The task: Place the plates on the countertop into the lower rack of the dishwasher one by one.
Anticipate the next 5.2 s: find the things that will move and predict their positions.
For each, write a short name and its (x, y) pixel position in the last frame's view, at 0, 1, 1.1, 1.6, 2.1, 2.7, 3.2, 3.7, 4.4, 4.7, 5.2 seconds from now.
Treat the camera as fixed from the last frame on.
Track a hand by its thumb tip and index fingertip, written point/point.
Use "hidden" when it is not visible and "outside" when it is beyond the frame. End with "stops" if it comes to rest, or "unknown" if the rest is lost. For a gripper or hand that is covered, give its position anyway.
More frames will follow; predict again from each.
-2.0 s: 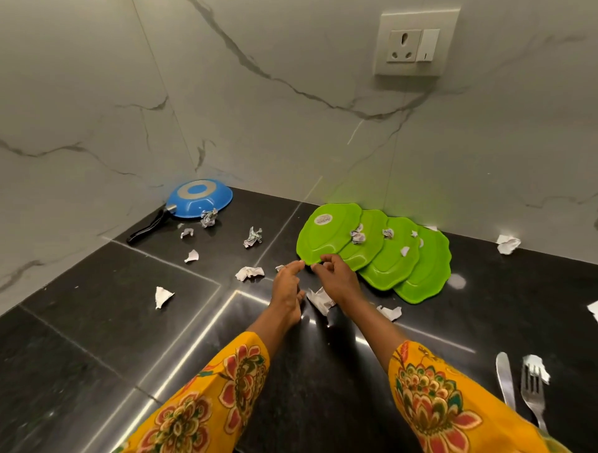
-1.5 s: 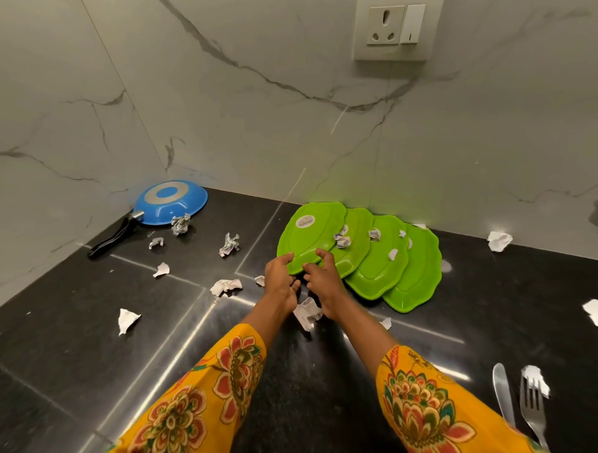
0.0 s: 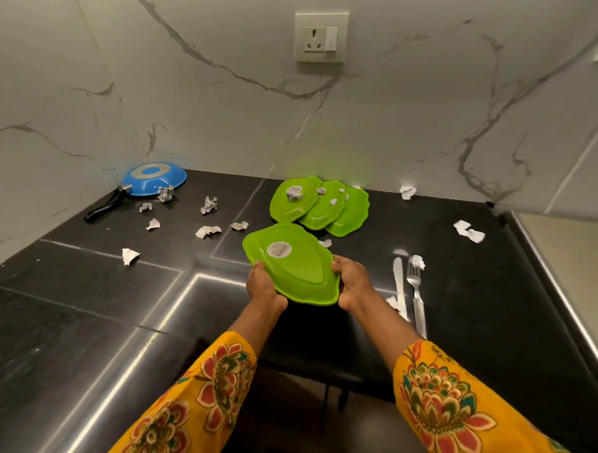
green leaf-shaped plate: (292, 263) (555, 426) outside outside outside outside outside outside outside outside outside
left hand: (264, 262)/(273, 256) (465, 357)/(490, 358) (497, 376)/(521, 379) outside outside outside outside outside outside outside outside
right hand: (329, 268)/(316, 257) outside outside outside outside outside outside outside outside outside outside

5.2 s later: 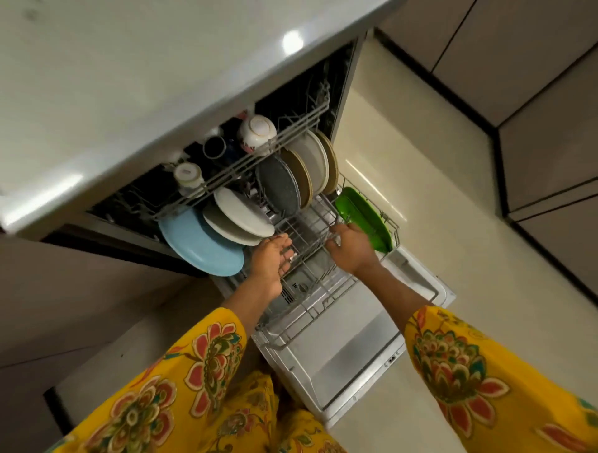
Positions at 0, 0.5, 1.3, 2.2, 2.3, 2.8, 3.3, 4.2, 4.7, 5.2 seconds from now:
left hand: (285, 238)/(291, 234) (165, 252)/(173, 250) outside unknown
right hand: (327, 238)/(330, 229) (214, 265)/(228, 255) outside outside outside outside outside outside outside outside

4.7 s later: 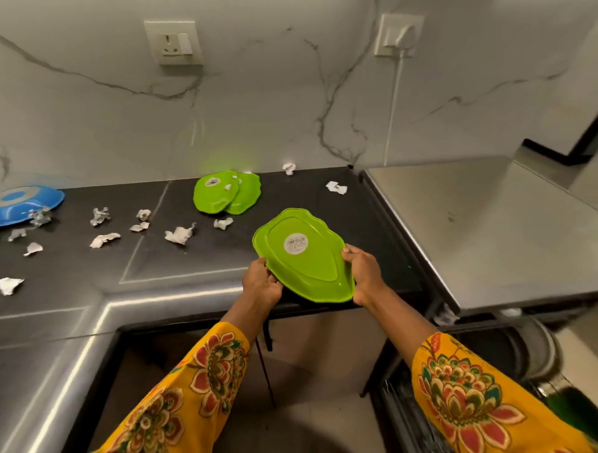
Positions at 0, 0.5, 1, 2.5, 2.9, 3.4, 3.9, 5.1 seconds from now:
green leaf-shaped plate: (305, 256) (427, 292) (576, 373) outside (583, 414) (574, 428) (574, 435) outside
left hand: (273, 256)/(280, 254) (386, 276)/(396, 277) (540, 340)/(542, 341) (567, 407)/(570, 400) (530, 420)/(536, 419) (520, 427)/(525, 426) (516, 428)/(520, 426) (581, 420)/(569, 416)
right hand: (341, 254)/(331, 246) (486, 310)/(470, 297) outside outside outside (596, 439)/outside outside outside

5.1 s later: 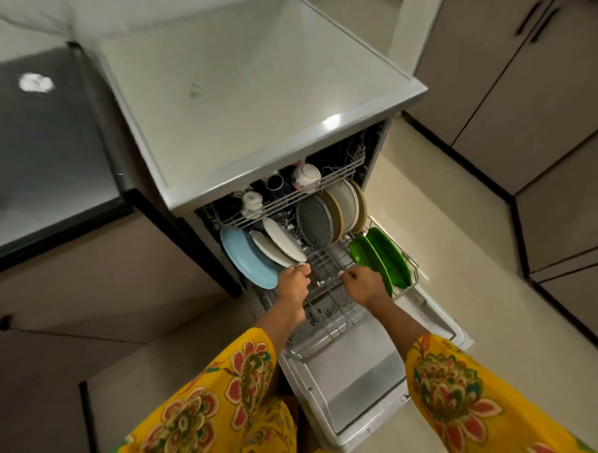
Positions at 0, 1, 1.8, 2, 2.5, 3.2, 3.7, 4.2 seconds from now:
left hand: (309, 268)/(310, 266) outside outside outside outside outside outside outside
right hand: (341, 271)/(345, 285) outside outside outside outside outside outside outside

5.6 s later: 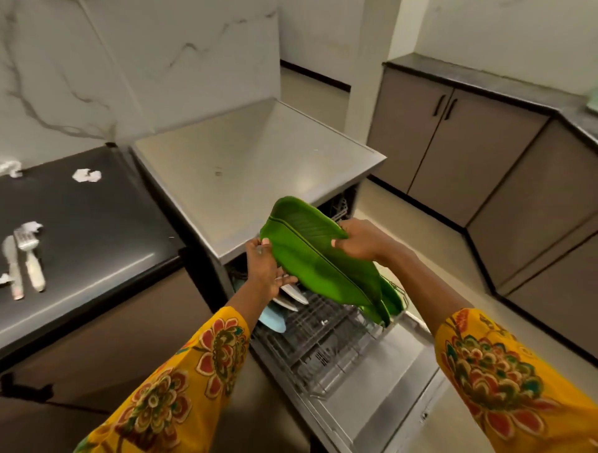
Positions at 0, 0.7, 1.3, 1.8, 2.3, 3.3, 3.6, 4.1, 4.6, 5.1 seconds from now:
green leaf-shaped plate: (320, 250) (380, 261) (363, 284) (356, 297) (354, 306) stops
left hand: (268, 238)/(272, 243) (318, 272)/(320, 273) (316, 300)/(318, 302) (313, 309)/(315, 310) (309, 319)/(312, 318) (301, 296)/(304, 294) (245, 294)/(249, 292) (47, 296)/(67, 291) outside outside
right hand: (334, 242)/(336, 245) (397, 259)/(394, 258) (372, 283)/(373, 282) (367, 293)/(367, 295) (367, 304)/(367, 304) (329, 298)/(334, 308) (260, 297)/(268, 306) (79, 286)/(86, 298) outside outside

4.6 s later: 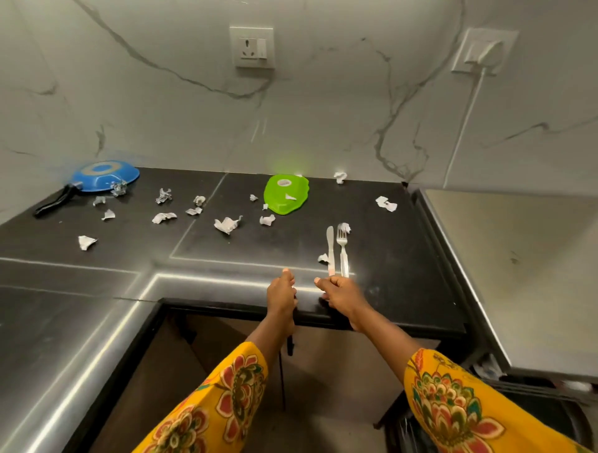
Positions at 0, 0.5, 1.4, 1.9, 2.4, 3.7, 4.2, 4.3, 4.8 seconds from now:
green leaf-shaped plate: (286, 193) (286, 193) (288, 193) (291, 193) (294, 201) (450, 329) outside outside outside
left hand: (287, 270)/(298, 275) (269, 222)/(280, 231) unknown
right hand: (313, 278)/(319, 296) (286, 234)/(284, 237) (290, 200)/(306, 196) (298, 195)/(307, 198) (306, 196)/(313, 205) (490, 328)/(493, 324) outside outside outside

